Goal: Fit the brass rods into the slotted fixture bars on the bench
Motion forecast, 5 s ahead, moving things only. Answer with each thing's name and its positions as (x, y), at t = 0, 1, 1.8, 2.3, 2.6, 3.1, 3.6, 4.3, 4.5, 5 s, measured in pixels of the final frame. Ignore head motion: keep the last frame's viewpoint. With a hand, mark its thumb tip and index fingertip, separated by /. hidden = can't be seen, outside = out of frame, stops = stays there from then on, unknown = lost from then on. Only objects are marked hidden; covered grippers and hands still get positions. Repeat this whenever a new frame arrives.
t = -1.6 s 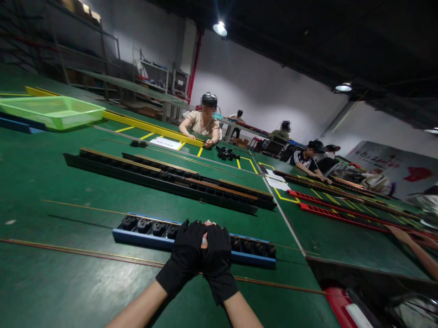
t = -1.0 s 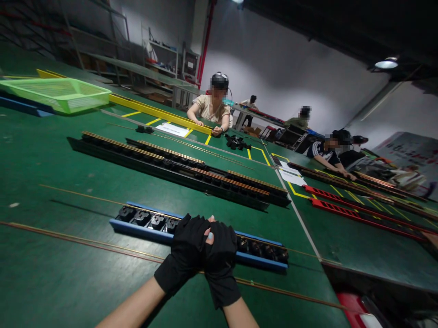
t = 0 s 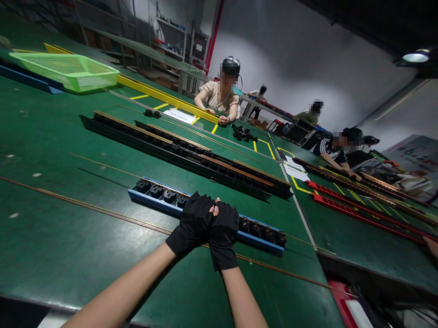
blue fixture bar with black slotted blocks: (207, 217) (206, 207) stops
left hand: (216, 207)/(216, 211) (218, 204)/(217, 207) (218, 202)/(217, 205) (218, 202)/(217, 204) (218, 203)/(217, 205) (218, 202)/(217, 204) (218, 202)/(217, 205) (218, 203)/(217, 205) (218, 203)/(218, 204) (216, 204)/(219, 199)
right hand: (218, 206)/(215, 205) (220, 202)/(218, 198) (219, 201)/(217, 199) (219, 201)/(217, 199) (218, 201)/(217, 199) (218, 201)/(217, 201) (219, 202)/(217, 197) (219, 202)/(217, 197) (220, 204)/(219, 195) (231, 206)/(231, 197)

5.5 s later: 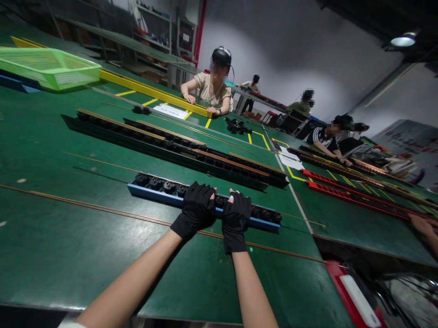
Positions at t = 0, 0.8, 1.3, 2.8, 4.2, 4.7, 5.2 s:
right hand: (232, 198)/(230, 191) (230, 198)/(228, 191) (225, 196)/(223, 194) (264, 205)/(257, 201) (275, 208)/(266, 201) (264, 205)/(258, 199) (252, 202)/(248, 195)

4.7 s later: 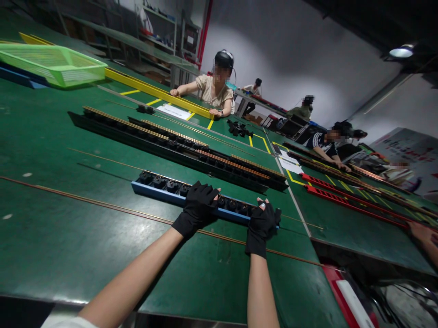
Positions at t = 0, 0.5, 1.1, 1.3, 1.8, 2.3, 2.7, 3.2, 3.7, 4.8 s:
left hand: (215, 195)/(219, 191) (215, 195)/(219, 192) (216, 196)/(219, 192) (216, 197)/(219, 191) (217, 202)/(219, 191) (217, 199)/(219, 192) (218, 198)/(218, 194) (213, 195)/(216, 183) (209, 195)/(211, 187) (178, 177)/(182, 174)
right hand: (263, 207)/(258, 201) (252, 204)/(248, 197) (242, 201)/(239, 195) (240, 200)/(237, 195) (232, 199)/(231, 192) (224, 199)/(223, 190) (219, 198)/(218, 188) stops

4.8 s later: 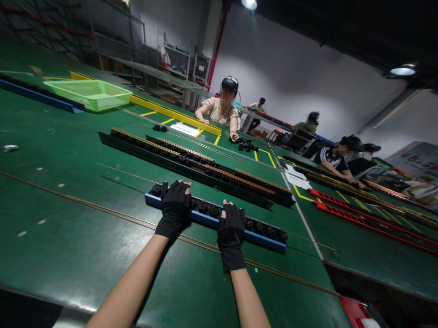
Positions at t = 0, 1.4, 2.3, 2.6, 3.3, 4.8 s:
left hand: (187, 191)/(191, 188) (169, 185)/(174, 186) (177, 187)/(182, 189) (177, 188)/(184, 189) (187, 192)/(194, 187) (208, 204)/(212, 199)

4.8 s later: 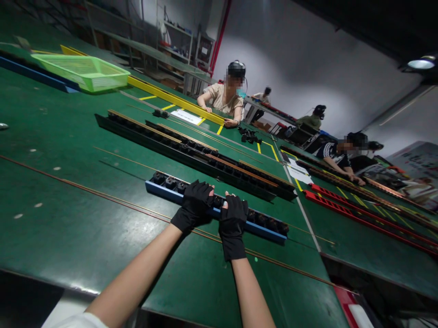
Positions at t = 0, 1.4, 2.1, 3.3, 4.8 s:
left hand: (211, 193)/(214, 188) (225, 205)/(230, 194) (225, 207)/(230, 194) (225, 205)/(230, 193) (223, 202)/(229, 194)
right hand: (227, 203)/(225, 194) (229, 204)/(229, 193) (240, 204)/(238, 196) (251, 206)/(250, 200) (272, 214)/(265, 208)

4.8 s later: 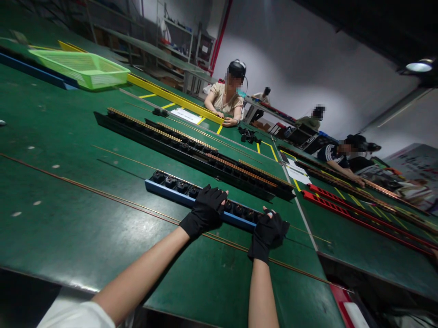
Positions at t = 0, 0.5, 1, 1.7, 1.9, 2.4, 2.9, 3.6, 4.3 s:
right hand: (271, 214)/(264, 208) (275, 216)/(269, 210) (281, 219)/(274, 212) (286, 222)/(281, 214) stops

